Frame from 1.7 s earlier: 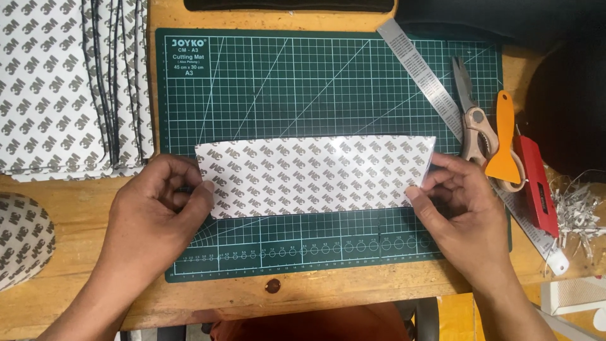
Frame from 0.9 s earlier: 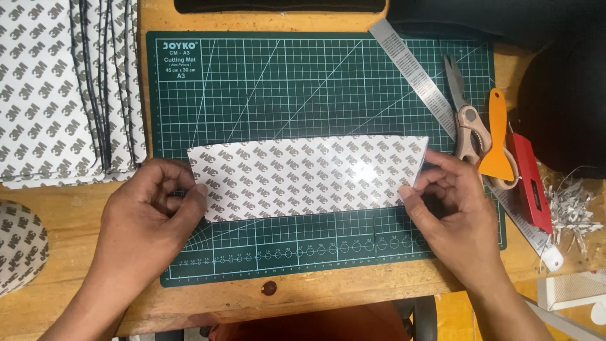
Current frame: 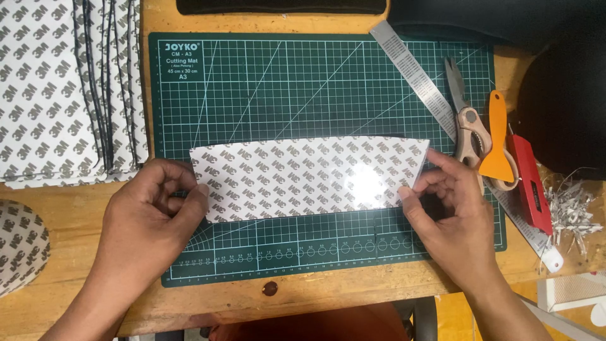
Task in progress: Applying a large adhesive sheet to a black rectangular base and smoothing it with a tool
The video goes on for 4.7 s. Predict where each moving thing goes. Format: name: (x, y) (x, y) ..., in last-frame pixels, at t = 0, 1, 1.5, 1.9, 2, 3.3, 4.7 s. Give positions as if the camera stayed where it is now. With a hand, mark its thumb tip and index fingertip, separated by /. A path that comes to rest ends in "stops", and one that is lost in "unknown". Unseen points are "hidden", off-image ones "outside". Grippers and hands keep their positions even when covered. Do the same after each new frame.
right hand: (404, 196)/(429, 153) (401, 193)/(436, 144) (401, 194)/(434, 144) (401, 194)/(434, 142) (402, 194)/(435, 141) (403, 195)/(440, 146) (402, 195)/(430, 152)

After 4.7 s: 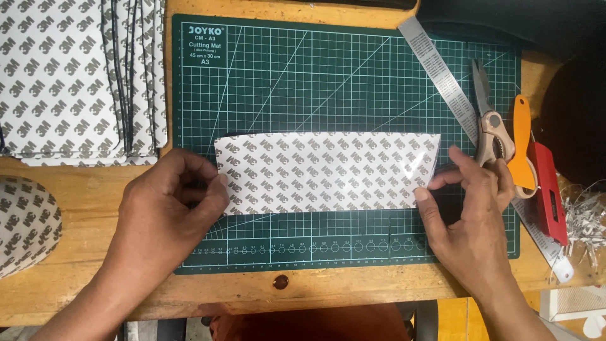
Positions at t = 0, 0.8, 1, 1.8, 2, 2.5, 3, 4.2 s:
right hand: (420, 196)/(452, 155) (418, 196)/(420, 175) (420, 196)/(408, 173) (422, 196)/(408, 168) (423, 195)/(408, 171) (421, 191)/(409, 166) (405, 197)/(408, 171) (405, 199)/(408, 171)

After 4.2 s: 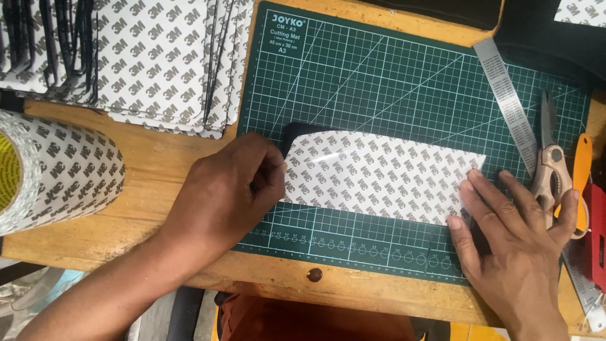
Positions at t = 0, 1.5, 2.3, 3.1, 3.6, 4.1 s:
right hand: (452, 217)/(459, 191) (446, 215)/(434, 184) (431, 216)/(424, 179) (402, 217)/(412, 186) (398, 219)/(392, 189) (412, 221)/(386, 188)

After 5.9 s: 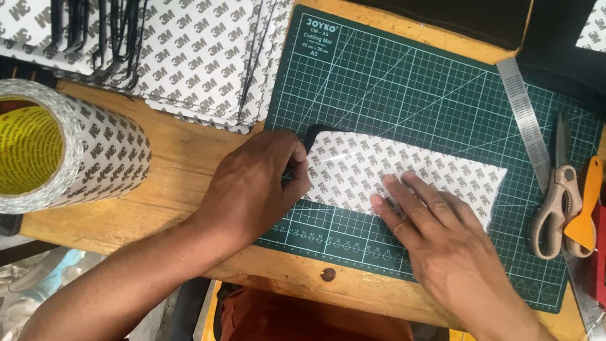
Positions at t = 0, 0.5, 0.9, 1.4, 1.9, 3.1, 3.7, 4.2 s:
white 3M-printed adhesive sheet: (402, 180) (406, 181) (401, 179) (406, 184) (407, 183) (405, 181) (408, 182) (425, 185)
left hand: (301, 168)/(297, 172) (294, 159)/(291, 163) (403, 271)/(437, 191) (401, 232)/(422, 163) (397, 228)/(420, 160) (355, 195)/(341, 125) (344, 194)/(312, 116) (453, 166)/(450, 83)
right hand: (419, 238)/(376, 198) (419, 236)/(379, 198) (405, 248)/(391, 213) (412, 244)/(415, 202) (398, 231)/(421, 165) (437, 218)/(460, 163) (448, 216)/(503, 172) (492, 143)/(475, 74)

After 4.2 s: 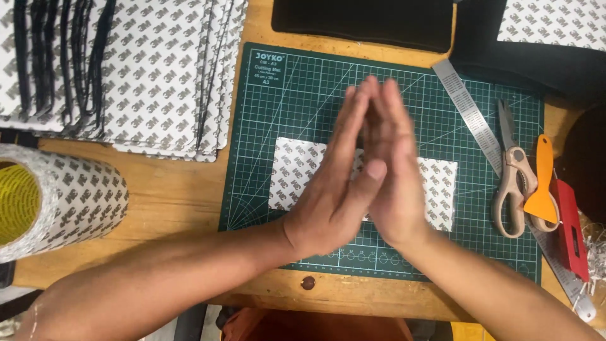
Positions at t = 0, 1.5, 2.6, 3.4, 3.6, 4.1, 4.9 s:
white 3M-printed adhesive sheet: (363, 184) (363, 184) (360, 183) (365, 183) (365, 184) (355, 184) (362, 208)
left hand: (373, 164)/(364, 94) (342, 107)/(350, 58) (278, 92)/(305, 68) (285, 92)/(316, 89) (289, 94)/(321, 95) (285, 81)/(319, 100) (366, 226)/(371, 181)
right hand: (403, 140)/(386, 83) (446, 95)/(396, 62) (474, 98)/(423, 81) (533, 116)/(495, 99) (417, 169)/(389, 145) (477, 158)/(453, 147) (380, 243)/(380, 233)

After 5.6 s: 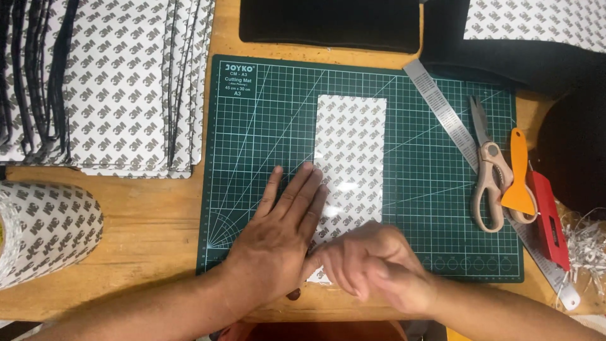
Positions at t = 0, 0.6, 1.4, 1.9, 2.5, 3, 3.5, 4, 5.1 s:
white 3M-printed adhesive sheet: (347, 189) (343, 187) (340, 190) (345, 192) (355, 194) (355, 192) (349, 190) (337, 180) (340, 179)
orange plastic scraper: (519, 176) (519, 176) (519, 176) (519, 176) (519, 176) (519, 176) (539, 154) (386, 249) (357, 123)
left hand: (336, 254)/(325, 189) (336, 249)/(324, 189) (334, 249)/(322, 192) (332, 234)/(323, 189) (359, 205)/(357, 164) (359, 210)/(355, 177) (352, 208)/(346, 172) (344, 217)/(327, 154) (341, 222)/(329, 156)
right hand: (371, 269)/(364, 295) (387, 94)/(366, 136) (339, 49)/(311, 81) (412, 104)/(408, 109) (513, 143)/(517, 142) (542, 158)/(552, 152) (544, 152)/(545, 159) (370, 231)/(392, 232) (386, 132)/(351, 104)

